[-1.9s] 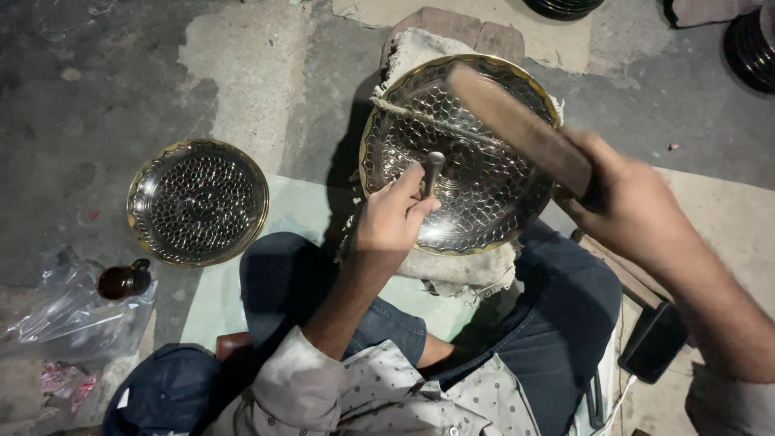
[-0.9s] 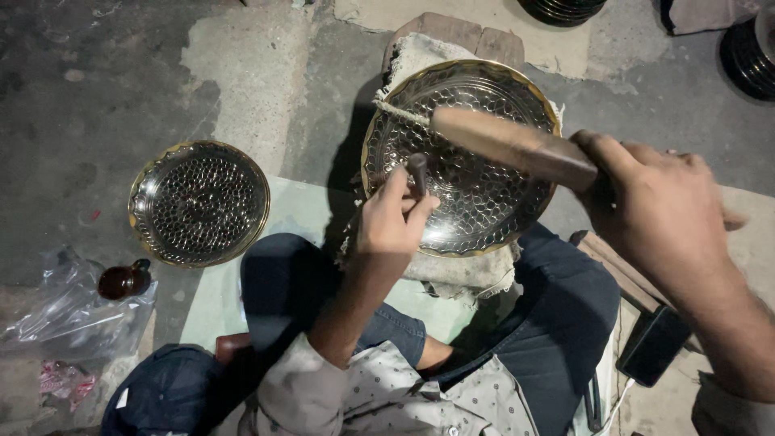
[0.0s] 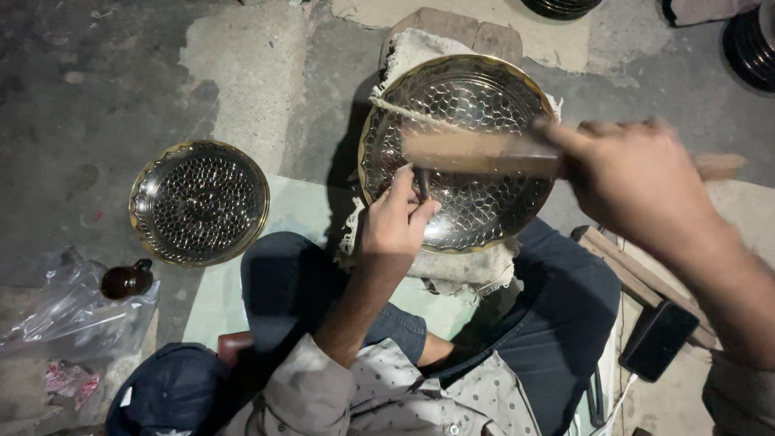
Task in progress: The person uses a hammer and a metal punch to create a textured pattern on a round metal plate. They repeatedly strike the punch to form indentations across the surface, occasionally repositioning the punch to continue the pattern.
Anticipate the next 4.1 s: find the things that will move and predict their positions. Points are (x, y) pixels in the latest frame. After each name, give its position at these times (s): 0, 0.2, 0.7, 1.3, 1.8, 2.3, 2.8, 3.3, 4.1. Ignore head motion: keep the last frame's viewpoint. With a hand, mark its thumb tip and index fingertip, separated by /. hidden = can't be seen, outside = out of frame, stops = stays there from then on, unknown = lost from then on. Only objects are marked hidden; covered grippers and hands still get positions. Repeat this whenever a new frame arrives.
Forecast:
long wooden mallet stick: (563, 159) (563, 159) (557, 152) (573, 129) (592, 125) (556, 135) (572, 146) (566, 140) (629, 247)
metal punch: (423, 183) (424, 183) (425, 179) (425, 178) (424, 186) (423, 185) (426, 188) (426, 184) (464, 181)
left hand: (437, 205)/(420, 170) (436, 205)/(421, 170) (435, 206)/(420, 169) (434, 203)/(418, 167) (441, 210)/(415, 176) (444, 209)/(419, 180) (442, 209)/(418, 175) (442, 209)/(423, 175) (467, 209)/(473, 162)
right hand: (562, 169)/(543, 119) (555, 164)/(539, 118) (558, 169)/(540, 119) (561, 167)/(561, 117) (578, 150)/(591, 103) (550, 161)/(542, 104) (554, 159)/(541, 113) (554, 165)/(550, 118) (591, 275)/(623, 213)

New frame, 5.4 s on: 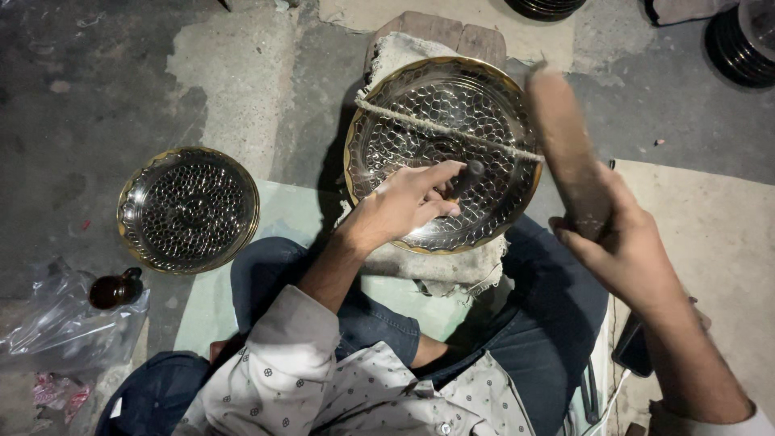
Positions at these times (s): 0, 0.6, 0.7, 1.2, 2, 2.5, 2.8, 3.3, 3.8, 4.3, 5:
long wooden mallet stick: (587, 206) (589, 203) (573, 208) (594, 215) (592, 227) (582, 122) (556, 146) (560, 154) (563, 148) (560, 153) (582, 163)
metal punch: (465, 180) (468, 181) (459, 182) (470, 182) (418, 175) (421, 173) (424, 171) (423, 179) (426, 171) stops
left hand: (458, 210)/(465, 171) (453, 208)/(468, 171) (455, 209)/(469, 170) (456, 210)/(469, 171) (438, 196)/(417, 166) (436, 196)/(417, 159) (437, 197)/(416, 165) (438, 196)/(419, 171) (436, 198)/(423, 171) (435, 197)/(422, 170) (446, 187)/(426, 153)
right hand: (561, 233)/(577, 167) (563, 232)/(583, 168) (562, 235)/(579, 170) (573, 249)/(590, 184) (576, 258)/(595, 197) (552, 168)/(560, 99) (551, 159)/(543, 106) (561, 165)/(547, 116) (562, 174)/(556, 117) (557, 180)/(553, 121) (595, 170)/(575, 129)

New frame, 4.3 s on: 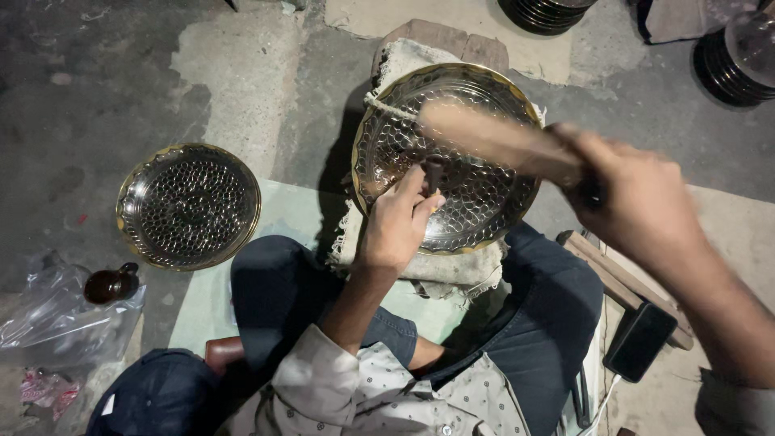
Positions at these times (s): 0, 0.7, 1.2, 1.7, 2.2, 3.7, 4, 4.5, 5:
long wooden mallet stick: (563, 160) (585, 170) (580, 145) (575, 155) (570, 142) (618, 175) (619, 171) (616, 159) (597, 178)
metal punch: (432, 176) (435, 172) (435, 171) (437, 177) (440, 169) (459, 157) (459, 157) (452, 163) (457, 164)
left hand: (439, 199)/(428, 173) (451, 190)/(432, 156) (450, 190)/(430, 166) (451, 189)/(429, 180) (450, 189)/(432, 171) (463, 184)/(459, 138) (462, 182)/(456, 140) (459, 187)/(454, 150) (463, 188)/(459, 150)
right hand: (559, 186)/(556, 129) (596, 178)/(578, 137) (579, 165)/(575, 109) (574, 162)/(556, 115) (581, 161)/(563, 114) (627, 189)/(622, 144) (611, 194)/(626, 136) (594, 194)/(618, 133) (594, 196)/(604, 141)

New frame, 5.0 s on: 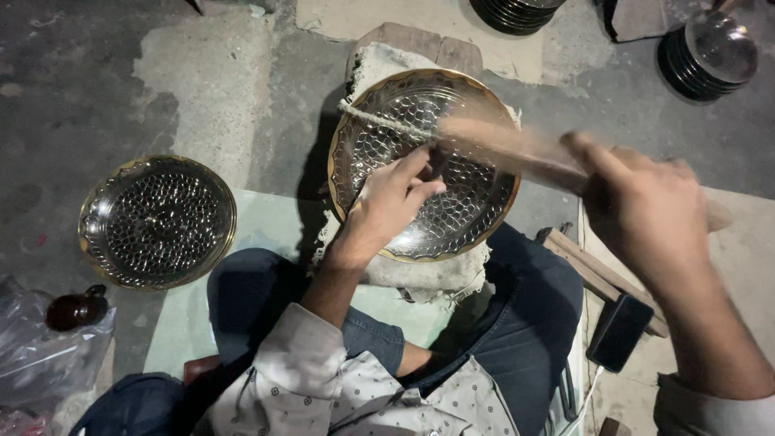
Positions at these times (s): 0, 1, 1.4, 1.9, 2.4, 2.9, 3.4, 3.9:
long wooden mallet stick: (575, 172) (584, 182) (597, 167) (607, 246) (462, 406) (421, 358) (421, 358) (472, 363)
metal punch: (435, 162) (438, 167) (437, 165) (336, 174) (273, 222) (314, 185) (340, 185) (318, 224)
round gold-rimmed textured metal plate: (425, 165) (425, 165) (425, 165) (425, 165) (425, 165) (396, 161) (423, 175) (430, 182)
pale rope: (424, 133) (424, 133) (424, 133) (424, 133) (424, 133) (424, 133) (422, 158) (430, 162)
left hand: (442, 187)/(436, 148) (445, 188)/(441, 151) (441, 191)/(436, 153) (364, 193)/(348, 160) (305, 200)/(305, 207) (319, 151)/(308, 105) (347, 153)/(334, 131) (328, 234)/(321, 212)
right hand: (572, 190)/(579, 134) (577, 205)/(593, 144) (591, 190)/(585, 143) (591, 279)/(619, 221) (484, 423)/(489, 366) (486, 186)/(510, 153) (525, 164)/(517, 171) (486, 356)/(490, 331)

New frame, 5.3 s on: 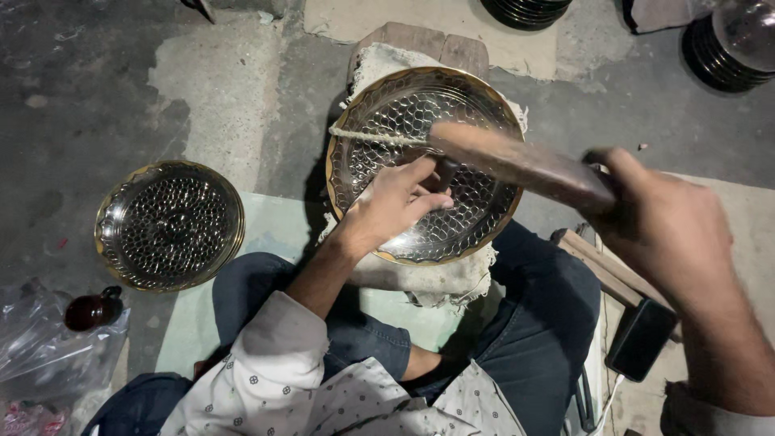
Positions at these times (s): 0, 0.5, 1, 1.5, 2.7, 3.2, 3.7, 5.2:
long wooden mallet stick: (593, 191) (559, 171) (563, 176) (570, 191) (597, 277) (585, 231) (581, 228) (591, 254)
metal punch: (443, 173) (446, 171) (446, 172) (447, 175) (463, 188) (469, 186) (468, 185) (466, 193)
left hand: (452, 199)/(443, 179) (450, 199)/(443, 175) (448, 199)/(444, 168) (451, 200)/(445, 179) (455, 217)/(472, 176) (456, 213)/(466, 174) (457, 213)/(469, 182) (453, 220)/(468, 186)
right hand: (574, 215)/(593, 158) (547, 209)/(553, 156) (568, 217)/(572, 155) (580, 225)/(584, 165) (583, 299)/(603, 253) (575, 262)/(593, 196) (569, 254)/(587, 197) (591, 264)/(612, 206)

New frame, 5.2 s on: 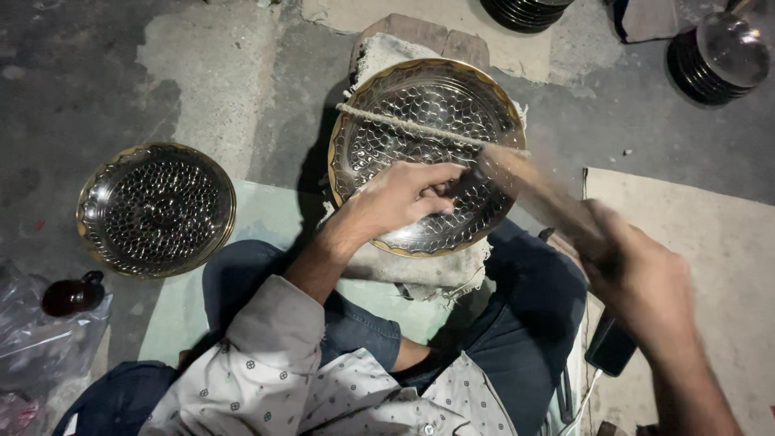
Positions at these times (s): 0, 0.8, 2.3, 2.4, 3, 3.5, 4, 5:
long wooden mallet stick: (587, 236) (606, 128) (551, 150) (548, 167) (579, 169) (576, 287) (580, 265) (591, 250)
metal punch: (463, 183) (419, 177) (427, 174) (425, 179) (435, 176) (472, 200) (478, 198) (481, 199)
left hand: (448, 209)/(465, 176) (433, 201)/(420, 171) (432, 199)/(425, 160) (433, 199)/(423, 177) (439, 207)/(437, 164) (452, 222)/(475, 186) (456, 220)/(475, 185) (458, 219)/(479, 186)
right hand: (578, 256)/(601, 201) (559, 181)/(573, 120) (547, 190)/(543, 134) (547, 188)/(549, 128) (567, 211)/(572, 147) (553, 310)/(580, 266) (550, 286)/(582, 234) (545, 282)/(581, 234)

